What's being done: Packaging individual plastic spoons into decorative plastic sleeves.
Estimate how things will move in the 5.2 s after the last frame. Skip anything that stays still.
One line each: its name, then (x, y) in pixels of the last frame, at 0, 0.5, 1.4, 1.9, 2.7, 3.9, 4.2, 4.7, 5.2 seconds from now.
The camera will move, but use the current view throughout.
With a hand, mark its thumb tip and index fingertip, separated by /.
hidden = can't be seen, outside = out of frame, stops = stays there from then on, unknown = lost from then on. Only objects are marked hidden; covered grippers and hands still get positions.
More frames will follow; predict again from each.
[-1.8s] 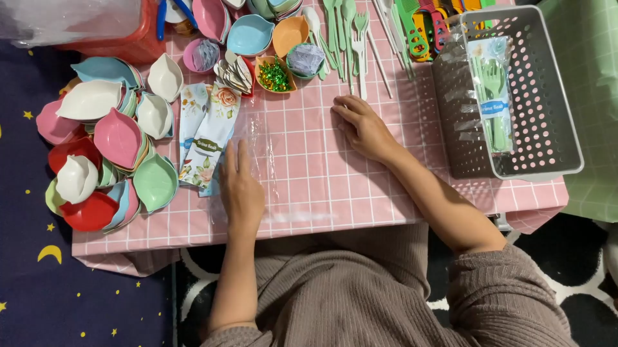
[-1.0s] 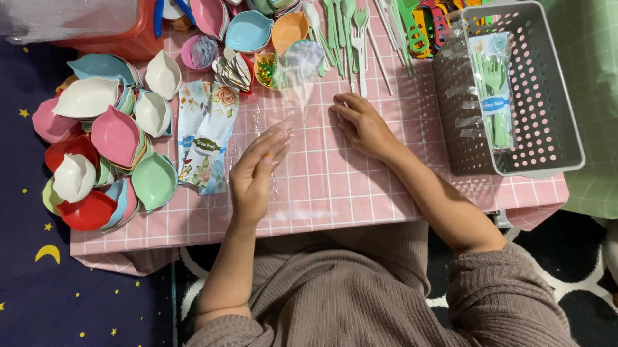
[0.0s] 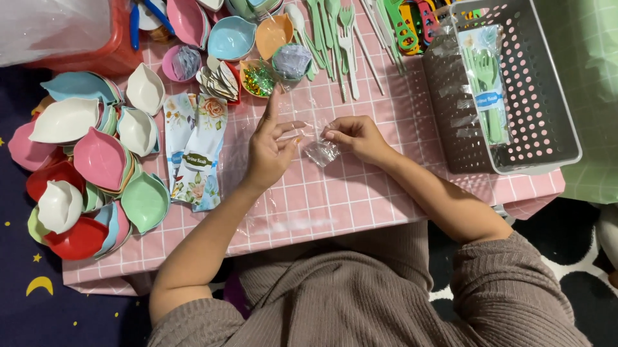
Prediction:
clear plastic sleeve: (297, 114) (292, 128) (308, 113) (325, 113) (331, 132) (331, 139) (328, 141) stops
left hand: (295, 141)/(275, 91) (247, 107)/(235, 83) (259, 113)/(253, 101) (282, 126)/(277, 113) (304, 160)/(318, 145) (305, 174)/(324, 147) stops
right hand: (323, 133)/(322, 135) (332, 153)/(335, 154) (366, 107)/(348, 130) (364, 109)/(330, 91) (350, 124)/(323, 111) (363, 117)/(335, 101) (369, 112)/(340, 95) (386, 103)/(359, 84) (394, 98)/(367, 79)

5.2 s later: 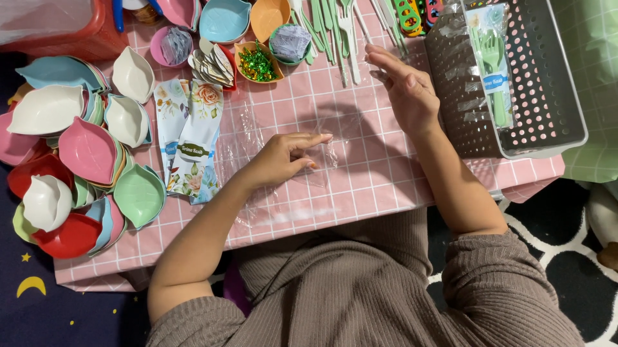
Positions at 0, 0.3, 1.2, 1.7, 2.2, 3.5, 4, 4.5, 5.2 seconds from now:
clear plastic sleeve: (330, 127) (330, 127) (318, 95) (310, 92) (311, 93) (301, 99) (301, 100) (296, 113) (292, 117)
left hand: (312, 164)/(330, 135) (312, 164)/(330, 134) (305, 143)/(311, 105) (306, 140)/(307, 101) (314, 146)/(305, 96) (291, 123)/(287, 92) (290, 123)/(270, 77) (287, 118)/(282, 92) (280, 116)/(271, 80)
right hand: (406, 79)/(375, 59) (407, 78)/(374, 57) (353, 130)/(322, 119) (360, 123)/(327, 101) (353, 126)/(323, 109) (345, 138)/(318, 123) (343, 138)/(318, 125) (341, 145)/(316, 132) (340, 145)/(317, 136)

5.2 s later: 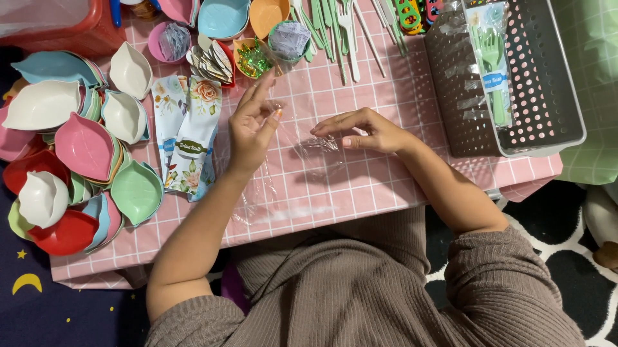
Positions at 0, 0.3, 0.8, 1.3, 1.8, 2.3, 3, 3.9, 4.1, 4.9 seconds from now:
clear plastic sleeve: (292, 114) (290, 105) (287, 106) (318, 133) (328, 155) stops
white rose-print card with dark green label: (194, 136) (194, 136) (194, 136) (194, 136) (193, 137) (193, 137) (181, 115) (194, 111) (201, 101) (307, 153)
left hand: (280, 113)/(270, 76) (266, 107)/(235, 67) (262, 107)/(216, 66) (306, 146)/(300, 89) (228, 116)/(217, 91) (218, 132)/(185, 99) (194, 100)/(156, 68) (210, 95)/(168, 55) (217, 91)/(157, 41) (329, 152)/(304, 128)
right hand: (340, 143)/(316, 133) (341, 142)/(317, 133) (349, 147)/(335, 147) (349, 136)/(318, 116) (338, 124)/(326, 104) (334, 125)/(324, 107) (336, 128)/(325, 106) (347, 117)/(333, 102) (351, 116)/(337, 99) (329, 135)/(332, 137)

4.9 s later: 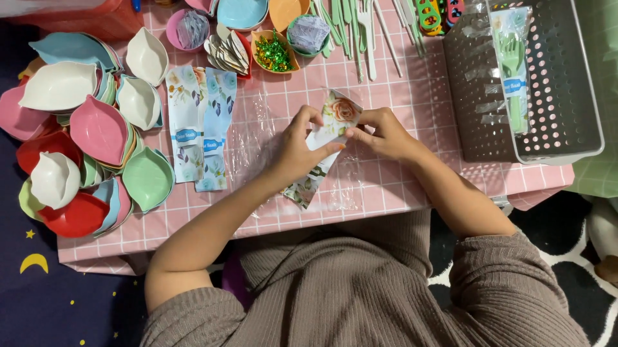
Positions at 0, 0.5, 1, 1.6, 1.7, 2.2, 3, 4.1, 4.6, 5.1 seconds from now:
white rose-print card with dark green label: (323, 148) (341, 157) (320, 134) (326, 127) (325, 129) (327, 134) (330, 149) (336, 163) (331, 163) (325, 155)
left hand: (343, 148)/(319, 124) (335, 153)/(341, 127) (311, 137)/(308, 112) (316, 134)/(318, 112) (312, 139)/(314, 119) (316, 140)/(320, 124) (315, 132)/(311, 125) (328, 145)/(327, 138) (324, 137)/(321, 135) (312, 129)/(310, 127)
right hand: (344, 131)/(346, 134) (346, 119)/(353, 138) (336, 140)/(343, 153) (341, 129)/(348, 144) (339, 129)/(347, 144) (340, 135)/(350, 146) (331, 134)/(344, 148) (345, 117)/(345, 132) (342, 112)/(344, 125) (324, 90)/(321, 107)

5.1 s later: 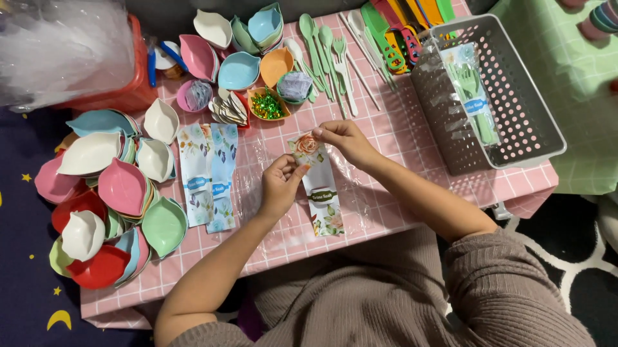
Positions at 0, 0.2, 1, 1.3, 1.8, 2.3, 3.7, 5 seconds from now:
white rose-print card with dark green label: (319, 183) (317, 188) (323, 188) (314, 187) (314, 184) (313, 197) (317, 169) (313, 177)
left hand: (306, 164)/(304, 162) (309, 162)/(306, 162) (313, 169)/(308, 161) (305, 167)/(303, 152) (305, 165)/(304, 153) (310, 169)/(312, 163) (306, 168)/(299, 145) (310, 175)/(312, 160)
right hand: (311, 130)/(311, 144) (310, 141)/(309, 153) (310, 140)/(306, 133) (306, 148)/(300, 137) (310, 143)/(306, 128) (307, 157)/(310, 154) (326, 123)/(331, 94) (313, 148)/(320, 155)

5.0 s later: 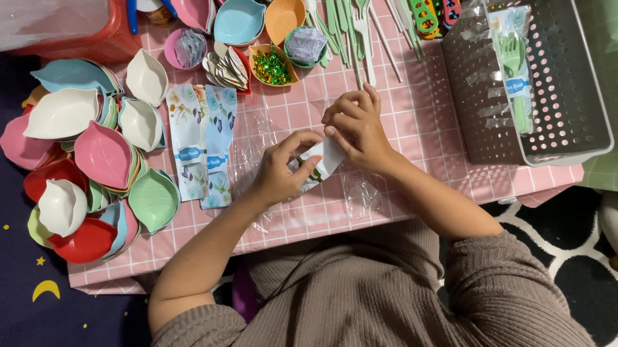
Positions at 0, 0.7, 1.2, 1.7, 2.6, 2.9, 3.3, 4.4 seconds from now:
white rose-print card with dark green label: (323, 160) (317, 147) (316, 162) (310, 158) (321, 134) (317, 137) (330, 112) (304, 99)
left hand: (319, 157)/(322, 140) (315, 159)/(318, 139) (323, 165)/(331, 151) (319, 161)/(323, 142) (318, 158)/(323, 129) (319, 158)/(304, 113) (312, 147)/(317, 132) (307, 138)/(303, 136)
right hand: (325, 127)/(332, 134) (337, 150)/(304, 120) (335, 135)/(308, 127) (335, 147)/(307, 138) (361, 102)/(354, 77) (334, 115)/(331, 118) (358, 92)/(350, 98) (316, 138)/(316, 130)

